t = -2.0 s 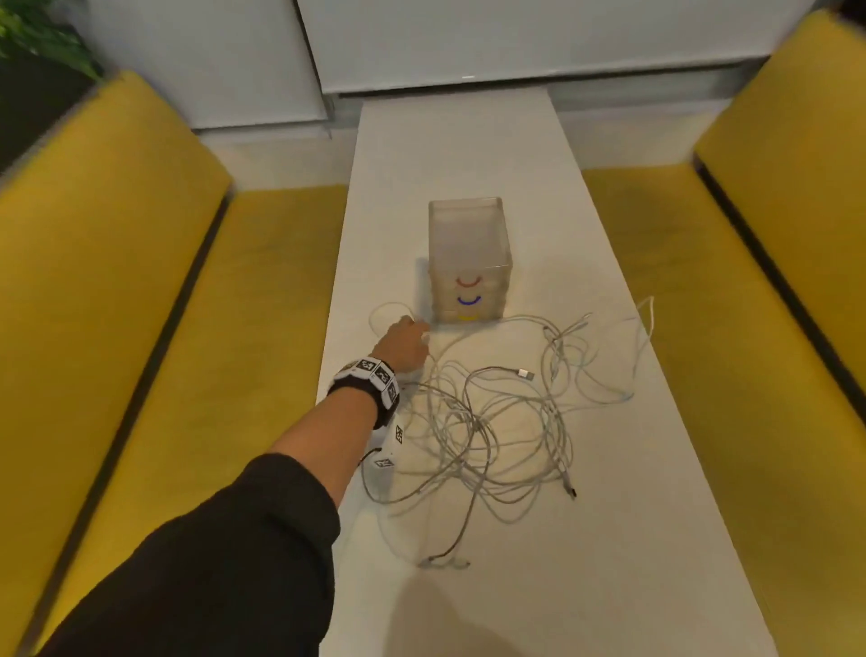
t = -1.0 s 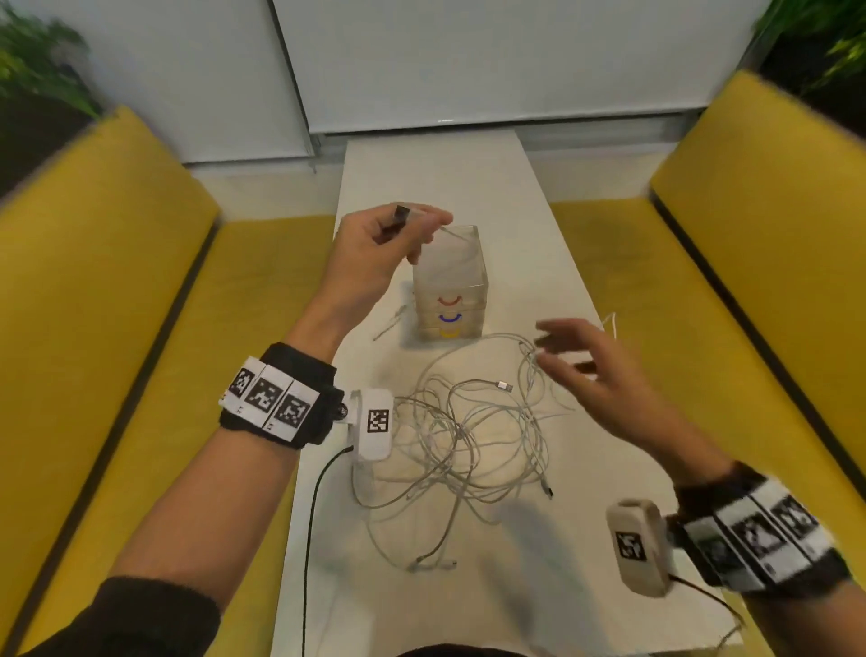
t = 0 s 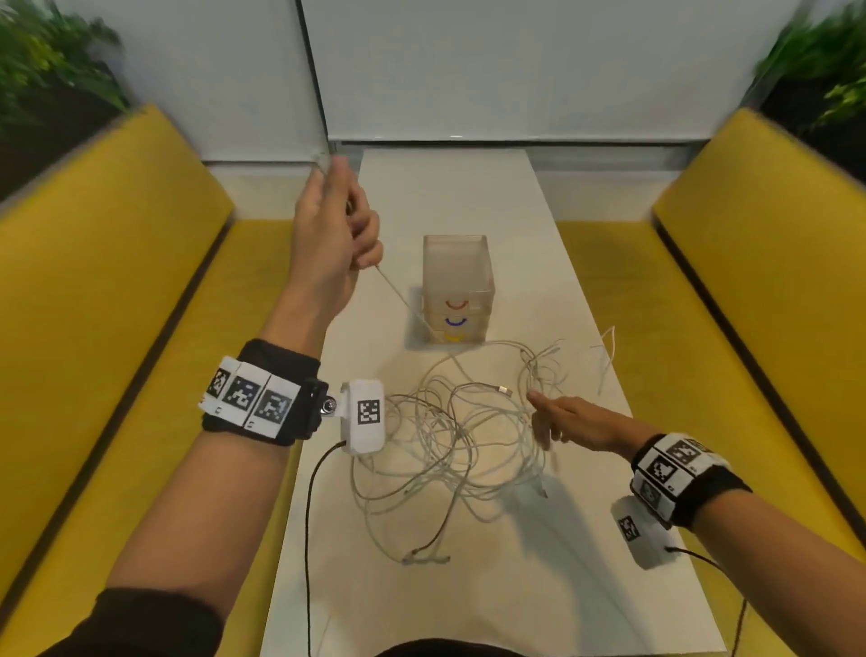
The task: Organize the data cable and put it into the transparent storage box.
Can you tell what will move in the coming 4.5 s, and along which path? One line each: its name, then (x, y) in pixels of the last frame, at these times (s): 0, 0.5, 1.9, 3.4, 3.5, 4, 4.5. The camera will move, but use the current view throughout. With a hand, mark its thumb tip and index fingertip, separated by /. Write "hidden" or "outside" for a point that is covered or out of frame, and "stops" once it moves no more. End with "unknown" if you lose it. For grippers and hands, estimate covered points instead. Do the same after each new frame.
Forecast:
bunch of white data cables: (457, 427) (452, 430) (460, 402) (483, 421) (481, 419) (484, 409) (480, 412)
left hand: (339, 163)/(354, 196) (444, 280)/(432, 294) (348, 159)/(369, 187) (404, 199)/(396, 205) (466, 225)/(460, 213) (425, 199)/(404, 235) (394, 174)/(376, 223)
right hand: (527, 388)/(542, 444) (507, 386)/(500, 377) (472, 320)/(491, 346) (561, 306)/(571, 336) (538, 300)/(552, 331) (566, 289)/(581, 328) (559, 360)/(560, 379)

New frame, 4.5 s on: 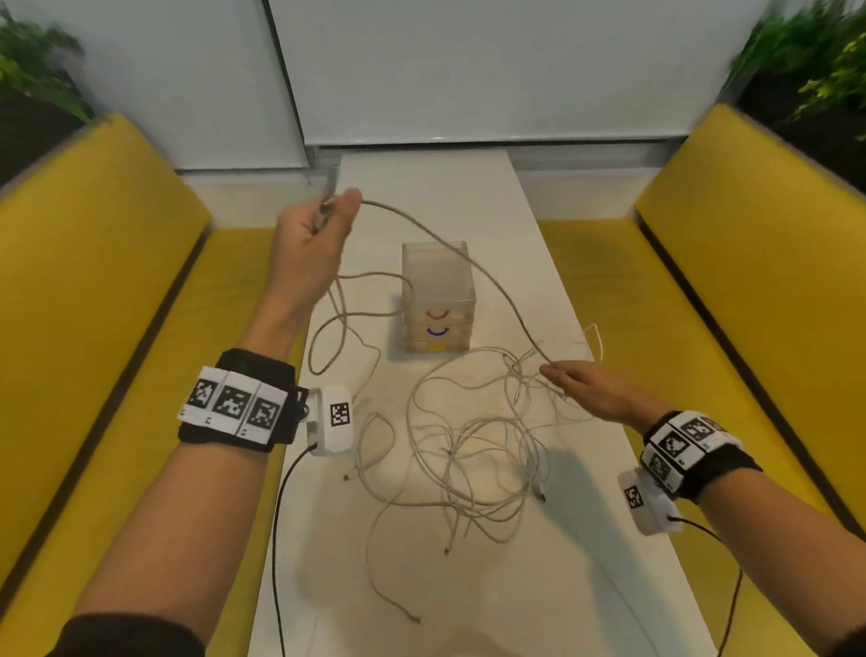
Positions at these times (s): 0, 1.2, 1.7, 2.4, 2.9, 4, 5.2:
bunch of white data cables: (460, 433) (443, 410) (427, 399) (450, 420) (469, 430) (460, 426) (469, 429)
left hand: (356, 191)/(339, 243) (332, 278)/(329, 285) (337, 288)/(342, 293) (456, 298)/(455, 300) (366, 213)/(384, 230) (367, 205)/(350, 198) (427, 222)/(419, 261)
right hand: (541, 372)/(544, 390) (350, 473)/(341, 466) (345, 414)/(351, 409) (459, 282)/(455, 276) (433, 364)/(437, 389) (491, 383)/(511, 414) (569, 469)/(572, 457)

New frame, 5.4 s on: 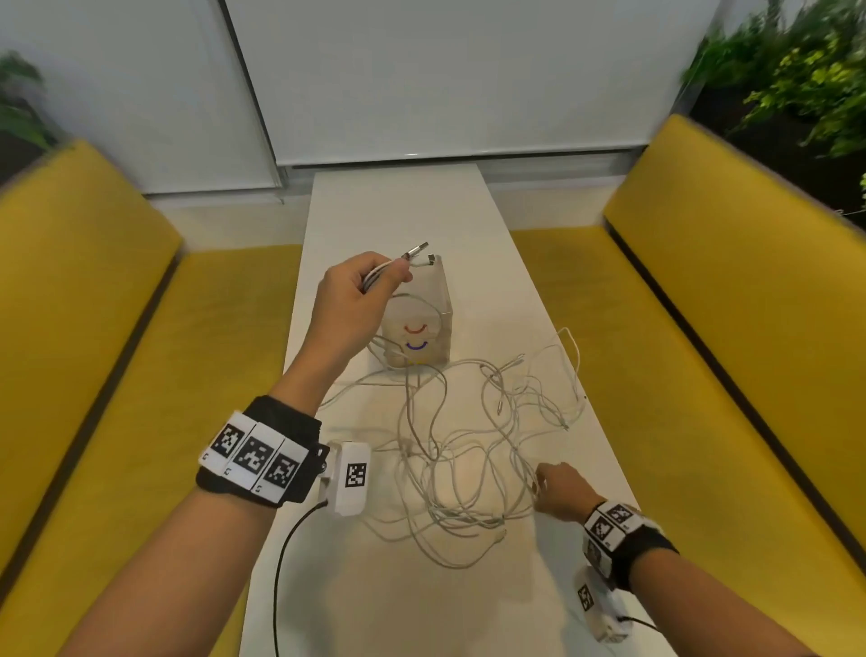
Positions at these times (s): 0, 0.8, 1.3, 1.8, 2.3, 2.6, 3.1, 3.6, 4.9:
bunch of white data cables: (449, 447) (466, 425) (462, 436) (454, 449) (446, 445) (432, 445) (432, 446) (430, 450) (456, 428)
left hand: (401, 258)/(408, 280) (494, 314)/(491, 291) (446, 273)/(453, 286) (443, 269)/(446, 253) (374, 219)/(372, 265) (289, 164)/(302, 206) (375, 286)/(357, 276) (388, 311)/(402, 331) (401, 242)/(424, 257)
right hand: (542, 502)/(543, 494) (494, 313)/(485, 305) (450, 347)/(453, 342) (505, 337)/(518, 361) (553, 319)/(574, 363) (560, 361)/(583, 397) (529, 409)/(506, 415) (484, 413)/(479, 412) (465, 288)/(483, 335)

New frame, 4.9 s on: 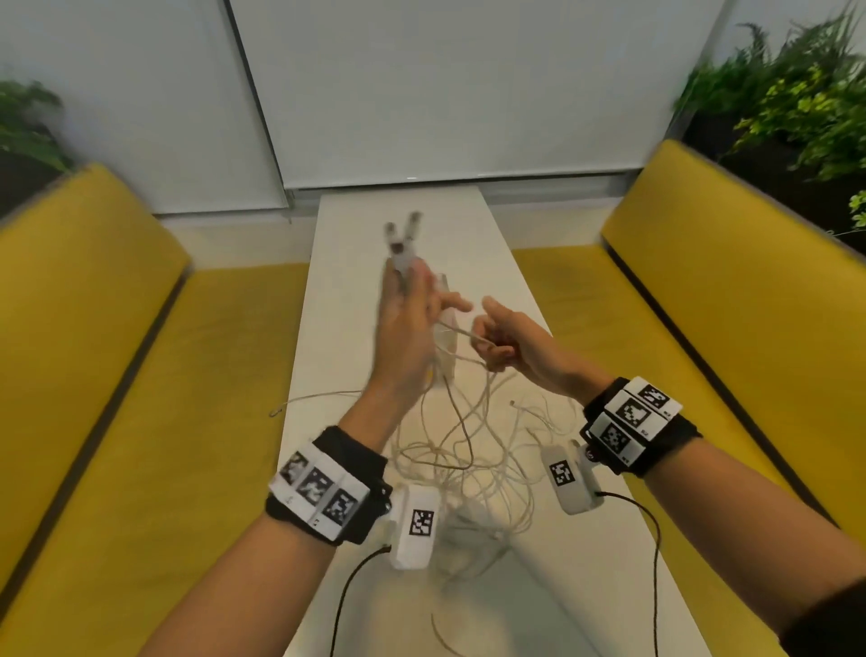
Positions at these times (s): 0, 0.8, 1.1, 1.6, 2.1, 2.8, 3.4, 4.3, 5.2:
bunch of white data cables: (467, 440) (468, 454) (467, 439) (466, 443) (469, 455) (461, 464) (448, 469) (454, 475) (445, 444)
left hand: (415, 262)/(437, 276) (415, 244)/(421, 280) (385, 217)/(394, 254) (486, 306)/(481, 325) (403, 260)/(412, 306) (392, 315)/(387, 335) (386, 318)/(383, 337) (448, 336)/(441, 340) (336, 238)/(356, 254)
right hand: (475, 305)/(492, 350) (539, 330)/(548, 355) (528, 356)/(533, 372) (483, 318)/(457, 320) (506, 368)/(510, 401) (566, 448)/(561, 446) (536, 515)/(531, 510) (539, 410)/(543, 414) (497, 361)/(533, 383)

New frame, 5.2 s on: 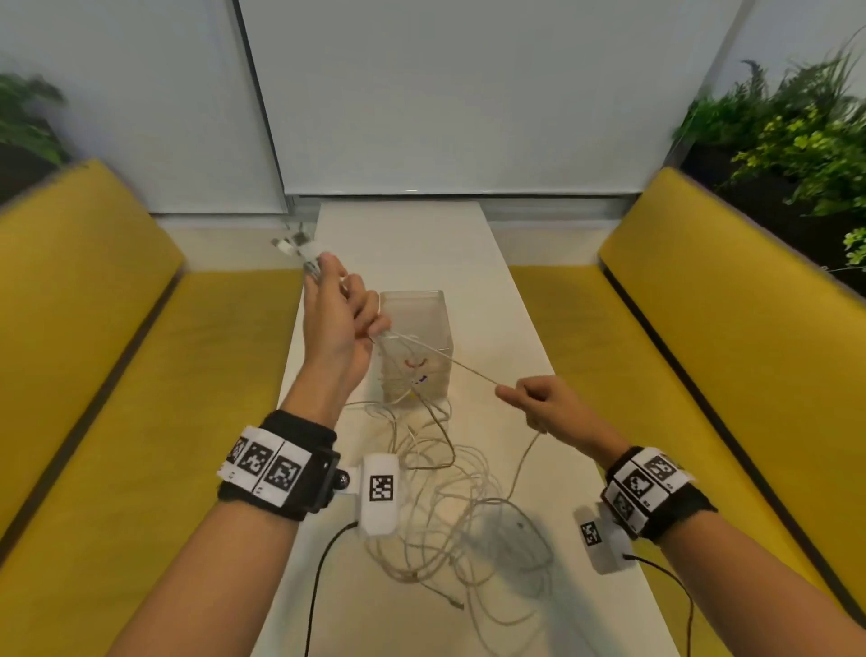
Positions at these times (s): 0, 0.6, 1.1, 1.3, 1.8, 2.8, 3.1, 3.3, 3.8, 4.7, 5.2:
bunch of white data cables: (436, 474) (438, 465) (424, 465) (444, 460) (422, 463) (419, 464) (432, 471) (416, 477) (417, 471) (434, 466) (435, 469)
left hand: (334, 256)/(353, 273) (398, 260)/(397, 292) (388, 243)/(387, 243) (500, 354)/(491, 336) (398, 275)/(391, 303) (344, 239)/(345, 262) (382, 259)/(389, 275) (347, 234)/(343, 269) (393, 296)/(381, 319) (454, 320)/(458, 318) (450, 314)/(472, 326)
right hand: (493, 387)/(527, 412) (474, 391)/(486, 397) (494, 383)/(506, 411) (462, 369)/(450, 379) (453, 390)/(457, 409) (549, 470)/(531, 437) (491, 396)/(463, 391) (502, 472)/(488, 475) (487, 479)/(485, 477) (450, 325)/(445, 322) (454, 312)/(452, 320)

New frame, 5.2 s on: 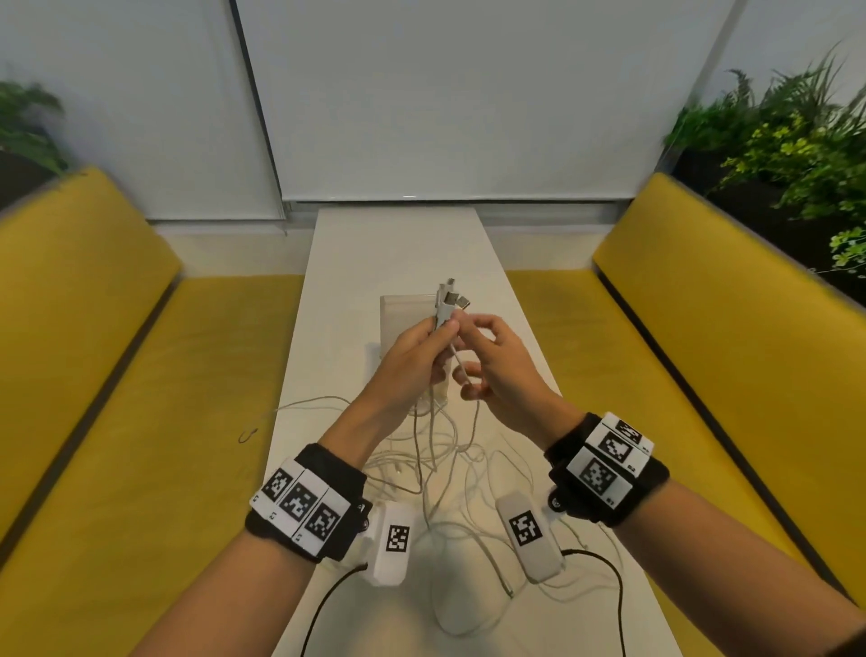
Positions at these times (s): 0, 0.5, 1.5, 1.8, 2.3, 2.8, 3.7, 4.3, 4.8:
bunch of white data cables: (440, 467) (422, 463) (405, 449) (416, 455) (416, 463) (455, 450) (417, 422) (448, 444) (435, 417)
left hand: (453, 315)/(474, 326) (421, 288)/(419, 286) (298, 244)/(309, 282) (366, 263)/(378, 296) (407, 300)/(417, 311) (488, 343)/(491, 337) (274, 189)/(303, 248) (482, 339)/(483, 341) (430, 287)/(450, 284)
right hand: (457, 313)/(454, 322) (471, 363)/(479, 391) (574, 403)/(581, 423) (555, 436)/(576, 397) (487, 521)/(491, 523) (484, 323)/(494, 339) (493, 383)/(531, 410) (489, 336)/(470, 330) (513, 459)/(555, 466)

